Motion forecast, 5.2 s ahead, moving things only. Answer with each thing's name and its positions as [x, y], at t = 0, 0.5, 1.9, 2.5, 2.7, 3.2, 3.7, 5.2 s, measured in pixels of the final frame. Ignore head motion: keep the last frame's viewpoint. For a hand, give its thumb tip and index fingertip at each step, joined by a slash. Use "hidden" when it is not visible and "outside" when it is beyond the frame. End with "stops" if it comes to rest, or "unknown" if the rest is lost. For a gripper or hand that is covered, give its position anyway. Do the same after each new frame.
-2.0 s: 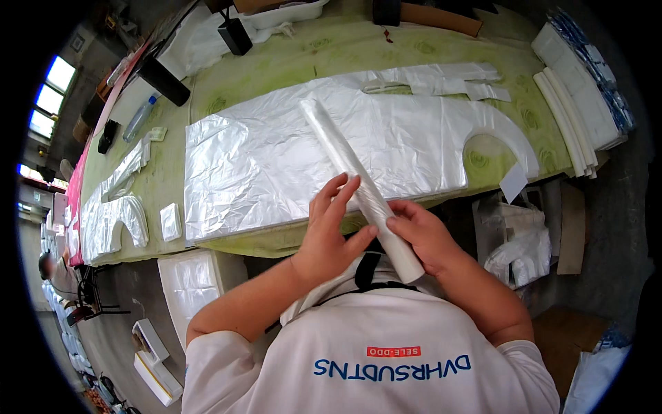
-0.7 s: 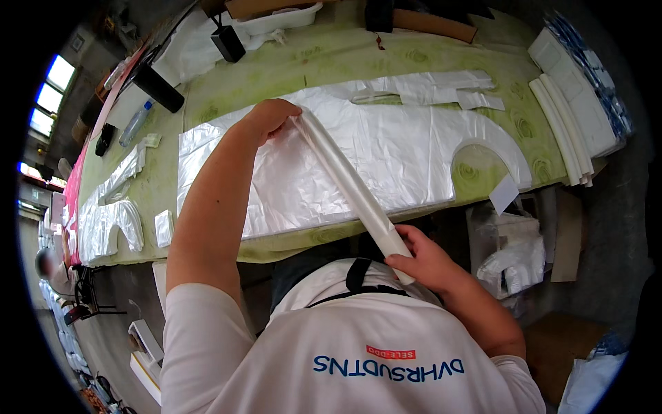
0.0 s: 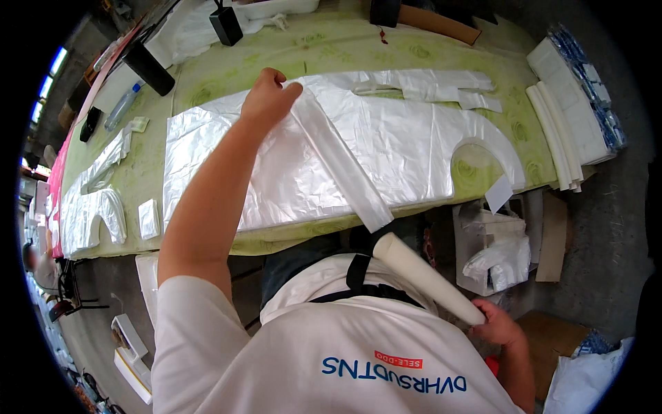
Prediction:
cream foam tube: [430, 280] [368, 173] [395, 120] stops
thin white plastic apron: [337, 157] [332, 189] [335, 174] [329, 165] [331, 167] [341, 206] [347, 198] [341, 263]
left hand: [297, 94]/[283, 85] [331, 233]/[355, 211] [323, 211]/[315, 170] [340, 200]/[330, 152] [346, 203]/[340, 154] [320, 231]/[340, 196] [320, 211]/[334, 192] [340, 238]/[347, 235]
right hand: [467, 332]/[468, 306] [445, 200]/[445, 169] [346, 191]/[350, 187] [351, 180]/[356, 164] [352, 183]/[353, 170] [360, 240]/[358, 229] [366, 216]/[361, 206] [354, 237]/[356, 218]

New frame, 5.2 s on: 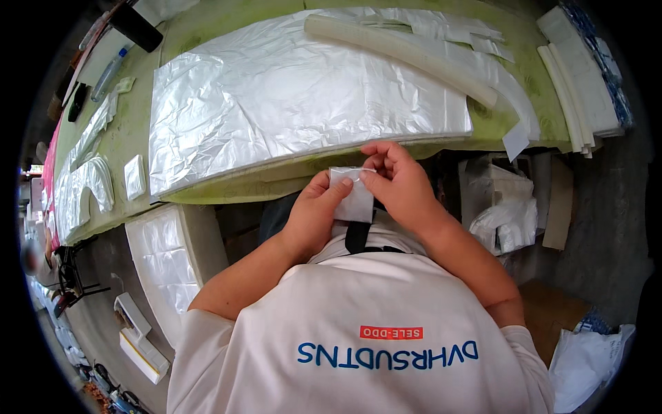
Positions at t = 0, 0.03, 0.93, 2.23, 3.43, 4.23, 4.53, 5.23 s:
cream foam tube: [408, 52] [408, 52] [408, 52] [356, 105] [347, 107] [347, 107] [347, 107] [345, 98]
thin white plastic apron: [352, 194] [351, 195] [134, 179] stops
thin white plastic apron: [300, 93] [300, 93] [300, 93] [300, 93] [351, 96] [341, 77] [319, 92] [326, 86]
left hand: [346, 178]/[353, 175] [343, 179]/[349, 175] [124, 183]/[126, 176] [363, 127]/[378, 117] [422, 93]/[412, 86] [252, 19]/[253, 21] [212, 79]/[205, 72] [324, 113]/[324, 77]
right hand: [362, 175]/[364, 154] [361, 174]/[364, 154] [359, 182]/[356, 170] [396, 193]/[403, 159] [451, 101]/[456, 82] [466, 78]/[478, 57] [470, 78]/[477, 61] [350, 201]/[340, 163]

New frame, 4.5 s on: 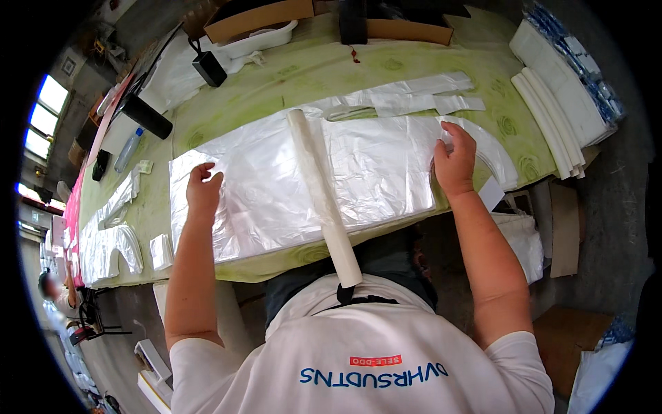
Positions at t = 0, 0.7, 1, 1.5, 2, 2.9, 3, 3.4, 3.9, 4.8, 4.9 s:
cream foam tube: [323, 197] [326, 189] [328, 192] [297, 206] [296, 209] [287, 204] [287, 205] [272, 212] [253, 217] [189, 235] [184, 236]
thin white plastic apron: [316, 171] [305, 172] [299, 169] [306, 163] [322, 161] [263, 165] [257, 161] [251, 183] [234, 189] [181, 216] [177, 218]
left hand: [218, 174]/[212, 168] [309, 204]/[305, 172] [323, 196]/[326, 177] [283, 223]/[280, 195] [290, 228]/[279, 198] [269, 216]/[278, 196] [278, 211]/[291, 195] [273, 229]/[264, 208] [248, 226]/[244, 210] [204, 254]/[175, 231] [199, 257]/[171, 234]
right hand: [438, 145]/[442, 126] [330, 280]/[317, 252] [331, 268]/[323, 240] [309, 170]/[308, 142] [504, 113]/[524, 111] [271, 239]/[257, 219] [270, 240]/[258, 227] [300, 272]/[290, 268] [291, 286]/[279, 280] [310, 282]/[299, 278] [310, 282]/[299, 278]

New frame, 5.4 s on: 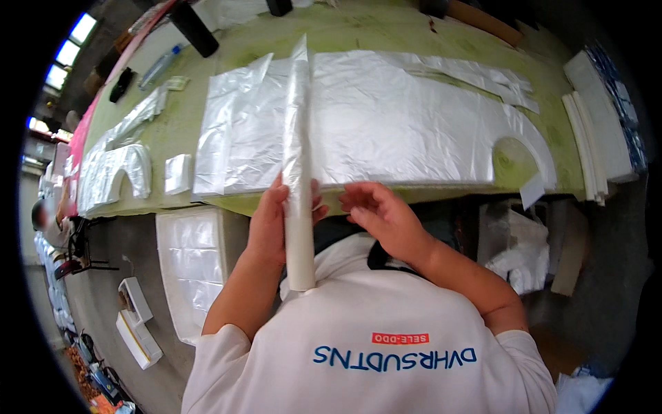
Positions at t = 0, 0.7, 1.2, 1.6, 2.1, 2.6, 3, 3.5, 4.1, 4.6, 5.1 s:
cream foam tube: [298, 176] [336, 189] [365, 174] [401, 182] [408, 185] [392, 168] [447, 255] [466, 202] [439, 90] [439, 106] [439, 106]
thin white plastic apron: [297, 145] [339, 166] [358, 154] [391, 166] [399, 170] [384, 154] [378, 139] [383, 134] [376, 154] [374, 166] [373, 131]
left hand: [281, 189]/[293, 166] [341, 236]/[306, 191] [377, 223]/[354, 175] [361, 92]/[354, 75] [363, 102]/[349, 96] [348, 73]/[343, 76] [350, 82]/[340, 76] [382, 193]/[405, 143] [356, 198]/[393, 190] [361, 180]/[371, 134] [371, 162]/[373, 119]
right hand: [355, 213]/[348, 193] [347, 211]/[342, 216] [382, 193]/[370, 194] [419, 219]/[417, 209] [433, 237]/[433, 221] [415, 236]/[420, 211] [468, 325]/[471, 301] [492, 281]/[497, 251] [475, 137]/[482, 115] [391, 170]/[391, 162] [387, 147]/[396, 127]

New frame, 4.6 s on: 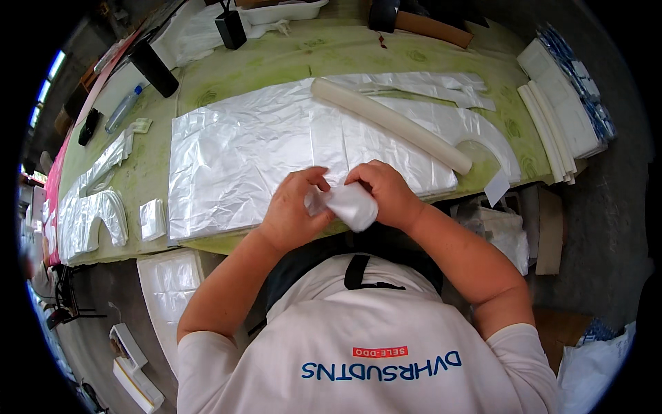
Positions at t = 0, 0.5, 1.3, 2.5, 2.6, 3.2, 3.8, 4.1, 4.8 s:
cream foam tube: [394, 122] [394, 122] [394, 122] [394, 122] [394, 122] [394, 122] [394, 122] [394, 122] [364, 159]
thin white plastic apron: [337, 191] [332, 157] [357, 199] [358, 175] [356, 176] [356, 233] [146, 211] [152, 216] [152, 216]
left hand: [326, 207]/[330, 162] [333, 189]/[330, 147] [329, 214]/[356, 197] [365, 228]/[359, 200] [357, 241]/[353, 225] [345, 239]/[341, 223] [141, 220]/[141, 205] [143, 222]/[139, 213] [375, 187]/[381, 165]
right hand: [354, 194]/[353, 186] [348, 171]/[354, 149] [383, 208]/[373, 191] [374, 185]/[373, 158] [371, 187]/[370, 159] [366, 226]/[367, 207] [357, 238]/[353, 218] [381, 223]/[380, 208] [374, 226]/[389, 187]

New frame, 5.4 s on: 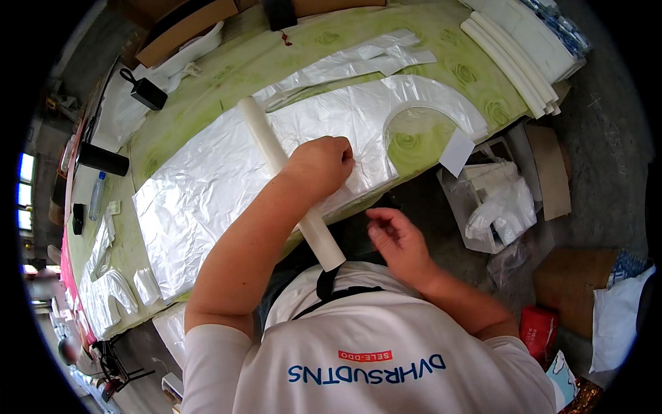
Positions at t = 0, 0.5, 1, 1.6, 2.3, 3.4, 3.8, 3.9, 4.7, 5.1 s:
cream foam tube: [289, 184] [289, 184] [289, 184] [289, 184] [285, 184] [240, 216] [242, 218] [240, 219] [237, 213] [204, 236]
thin white plastic apron: [295, 160] [292, 166] [310, 155] [285, 157] [278, 158] [276, 154] [280, 156] [280, 156] [245, 157] [211, 194]
left hand: [354, 168]/[344, 158] [343, 152]/[339, 150] [355, 97]/[339, 94] [184, 188]/[181, 187] [279, 211]/[262, 177] [249, 239]/[243, 208] [250, 239]/[244, 207] [249, 240]/[242, 208] [235, 236]/[234, 205] [203, 253]/[190, 241]
right hand: [368, 235]/[366, 216] [377, 204]/[375, 186] [371, 125]/[355, 98] [408, 95]/[428, 80] [305, 239]/[285, 221] [293, 91]/[314, 76] [433, 63]/[445, 40] [359, 104]/[355, 71] [245, 258]/[226, 250] [288, 278]/[270, 278]

